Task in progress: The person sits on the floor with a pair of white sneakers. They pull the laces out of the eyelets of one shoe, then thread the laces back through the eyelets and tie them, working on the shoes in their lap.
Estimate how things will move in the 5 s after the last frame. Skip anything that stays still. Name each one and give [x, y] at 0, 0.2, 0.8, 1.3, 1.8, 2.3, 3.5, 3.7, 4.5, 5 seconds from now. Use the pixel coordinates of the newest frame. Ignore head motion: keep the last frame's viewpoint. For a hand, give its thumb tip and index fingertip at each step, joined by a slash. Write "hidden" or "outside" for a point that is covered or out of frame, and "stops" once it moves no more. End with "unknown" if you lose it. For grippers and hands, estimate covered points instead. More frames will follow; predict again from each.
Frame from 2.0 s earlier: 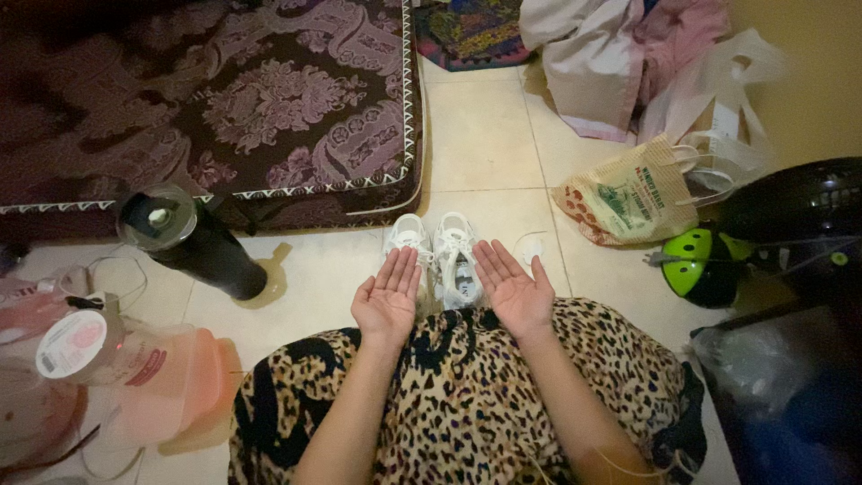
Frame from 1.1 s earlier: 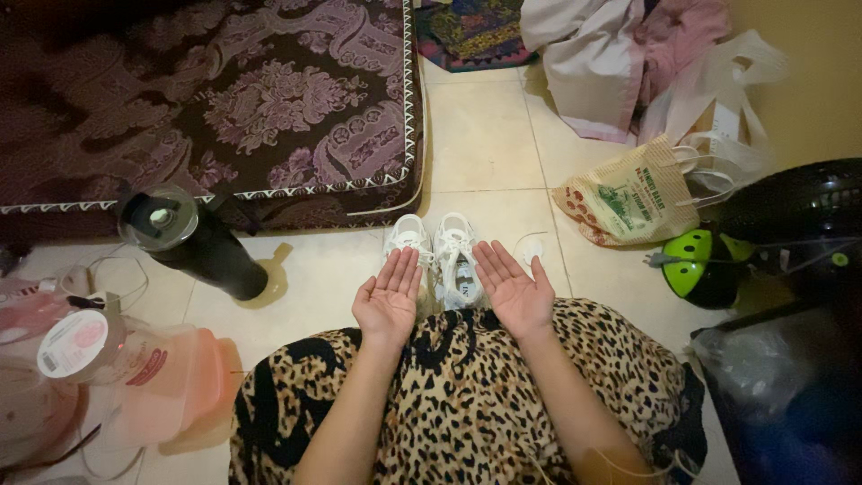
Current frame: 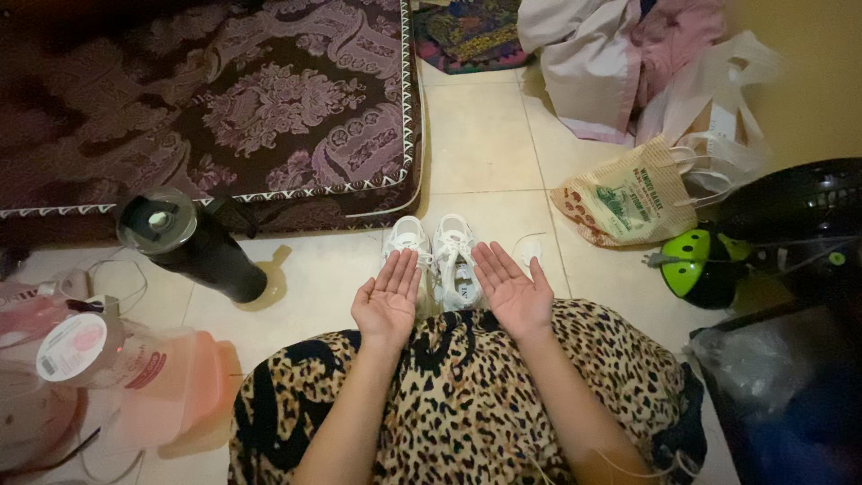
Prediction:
white sneaker: [407, 253] [407, 253] [407, 253] [405, 260] [356, 263] [358, 266] [364, 277] [354, 277] stops
left hand: [373, 278]/[398, 251] [373, 278]/[399, 251] [399, 236]/[414, 225] [412, 285]/[390, 260] [365, 273]/[349, 268] [372, 283]/[320, 260] [365, 219]/[336, 222] [409, 238]/[371, 217] [429, 260]/[423, 240] [433, 267]/[417, 252]

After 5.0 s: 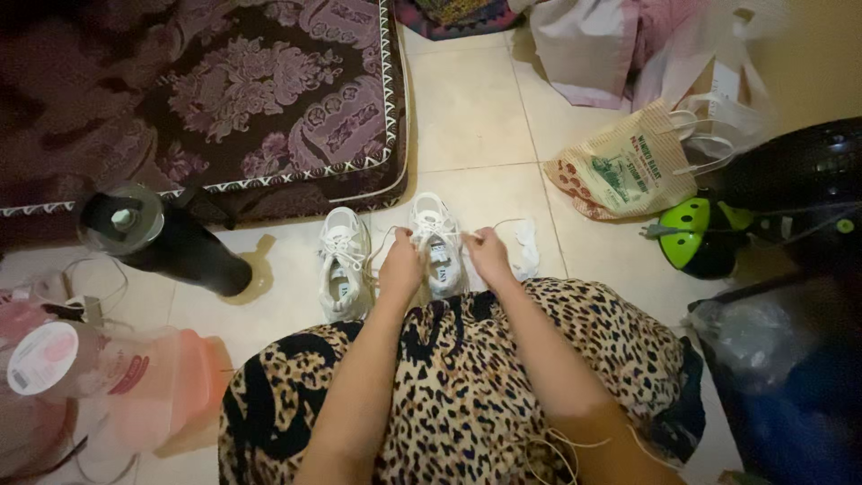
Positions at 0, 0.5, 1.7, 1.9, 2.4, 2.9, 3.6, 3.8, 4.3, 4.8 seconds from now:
white shoelace: [438, 230] [460, 228] [436, 229] [435, 228] [444, 237] [445, 238] [431, 233] stops
left hand: [425, 249]/[408, 234] [431, 257]/[419, 243] [417, 240]/[414, 234] [423, 243]/[418, 238] [427, 255]/[429, 235] [436, 251]/[441, 245] [424, 253]/[418, 257] [432, 226]/[428, 233] [399, 214]/[409, 217] [427, 247]/[413, 236]
right hand: [458, 230]/[471, 230] [562, 193]/[559, 180] [514, 200]/[519, 198] [489, 218]/[509, 200] [445, 248]/[449, 234] [450, 241]/[461, 229] [448, 242]/[457, 237] [451, 244]/[462, 240] [453, 246]/[461, 244] [445, 244]/[444, 235]

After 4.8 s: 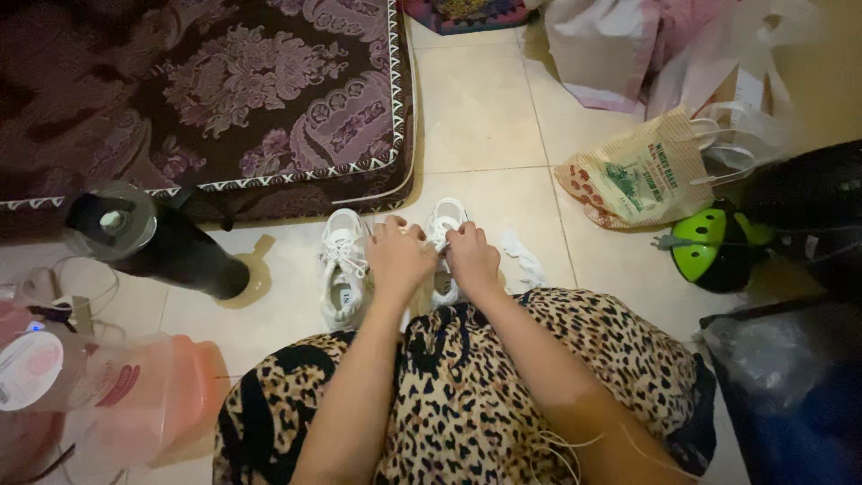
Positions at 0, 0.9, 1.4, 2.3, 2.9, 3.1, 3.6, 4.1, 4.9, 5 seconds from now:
white shoelace: [440, 234] [437, 235] [441, 235] [481, 232] [451, 239] [453, 241] [457, 239] [442, 242] [435, 238] [424, 242]
left hand: [432, 253]/[417, 241] [428, 254]/[415, 253] [435, 254]/[422, 255] [431, 252]/[415, 256] [435, 249]/[435, 239] [437, 255]/[438, 248] [452, 259]/[446, 258] [442, 258]/[431, 267] [410, 227]/[416, 241] [387, 221]/[387, 240]
right hand: [450, 249]/[449, 239] [446, 237]/[451, 236] [446, 248]/[451, 233] [589, 198]/[588, 202] [453, 251]/[464, 235] [456, 249]/[469, 238] [459, 245]/[470, 238] [454, 249]/[463, 242] [460, 250]/[471, 241] [461, 251]/[471, 241]

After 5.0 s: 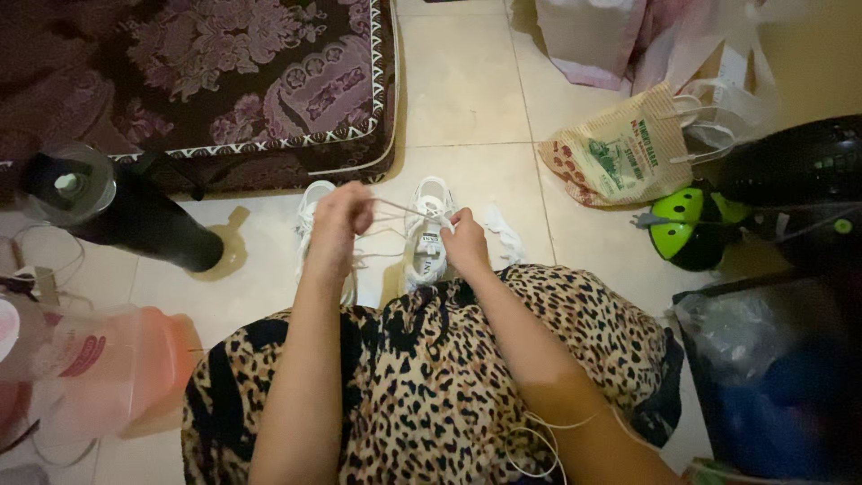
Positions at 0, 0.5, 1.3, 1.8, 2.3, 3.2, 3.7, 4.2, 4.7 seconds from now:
white shoelace: [403, 216] [394, 221] [438, 212] [422, 214] [474, 214] [455, 219] [440, 215] [442, 220] [430, 212]
left hand: [366, 193]/[365, 213] [362, 200]/[366, 201] [424, 231]/[409, 232] [420, 230]/[408, 229] [426, 231]/[418, 231] [416, 231]/[407, 232] [420, 233]/[424, 214] [427, 234]/[434, 226] [422, 204]/[427, 206]
right hand: [443, 228]/[454, 219] [438, 227]/[438, 213] [462, 196]/[464, 198] [426, 222]/[428, 213] [528, 185]/[524, 190] [535, 175]/[523, 180] [440, 229]/[464, 195] [449, 228]/[460, 216] [453, 226]/[463, 217]

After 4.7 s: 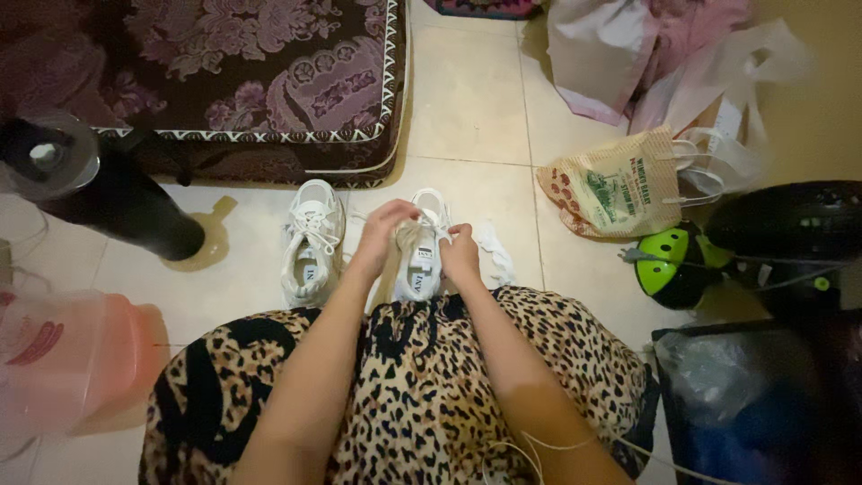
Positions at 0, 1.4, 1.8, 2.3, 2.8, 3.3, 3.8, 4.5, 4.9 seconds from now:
white shoelace: [423, 224] [416, 232] [397, 227] [417, 224] [420, 229] [478, 221] [439, 240] [445, 235] [418, 229]
left hand: [416, 214]/[421, 217] [407, 229]/[407, 246] [379, 222]/[370, 239] [413, 242]/[395, 229] [399, 236]/[391, 232] [391, 236]/[382, 226] [396, 237]/[383, 229] stops
right hand: [443, 239]/[454, 230] [433, 237]/[446, 229] [437, 237]/[448, 229] [427, 248]/[423, 227] [421, 234]/[428, 228] [580, 208]/[563, 217] [471, 234]/[491, 213] [489, 196]/[484, 198] [413, 236]/[419, 219]

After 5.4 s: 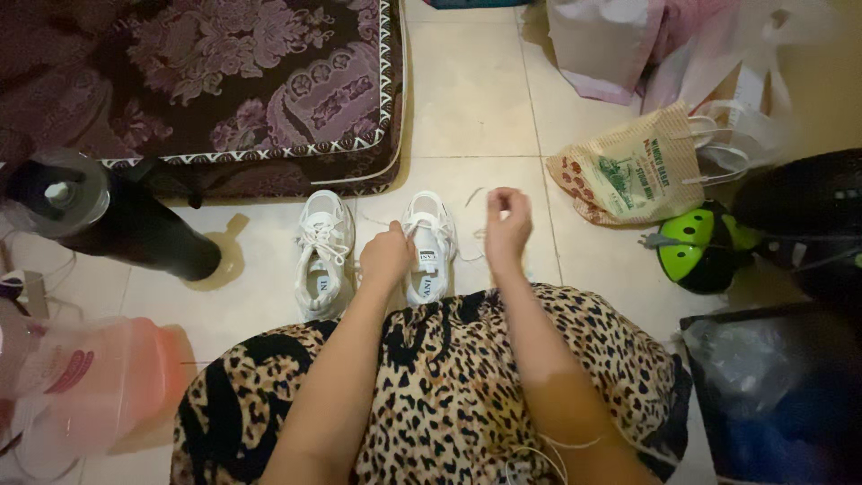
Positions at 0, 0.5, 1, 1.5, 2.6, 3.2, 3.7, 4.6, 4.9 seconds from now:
white shoelace: [469, 222] [442, 229] [495, 238] [469, 237] [486, 245] [483, 254] stops
crumpled white wipe: [506, 256] [506, 256] [506, 256] [506, 256] [506, 256] [502, 251] [579, 193] [483, 217] [473, 223]
left hand: [410, 238]/[395, 235] [413, 242]/[397, 234] [403, 242]/[397, 240] [411, 245]/[398, 241] [411, 241]/[395, 238] [414, 242]/[395, 238] [410, 242]/[396, 233] [422, 237]/[415, 224] [416, 221]/[401, 212]
right hand: [492, 195]/[494, 196] [441, 233]/[448, 226] [567, 192]/[554, 195] [487, 207]/[495, 194] [509, 204]/[510, 212] [515, 250]/[522, 245] [562, 198]/[571, 187] [489, 213]/[488, 217] [492, 205]/[484, 207]

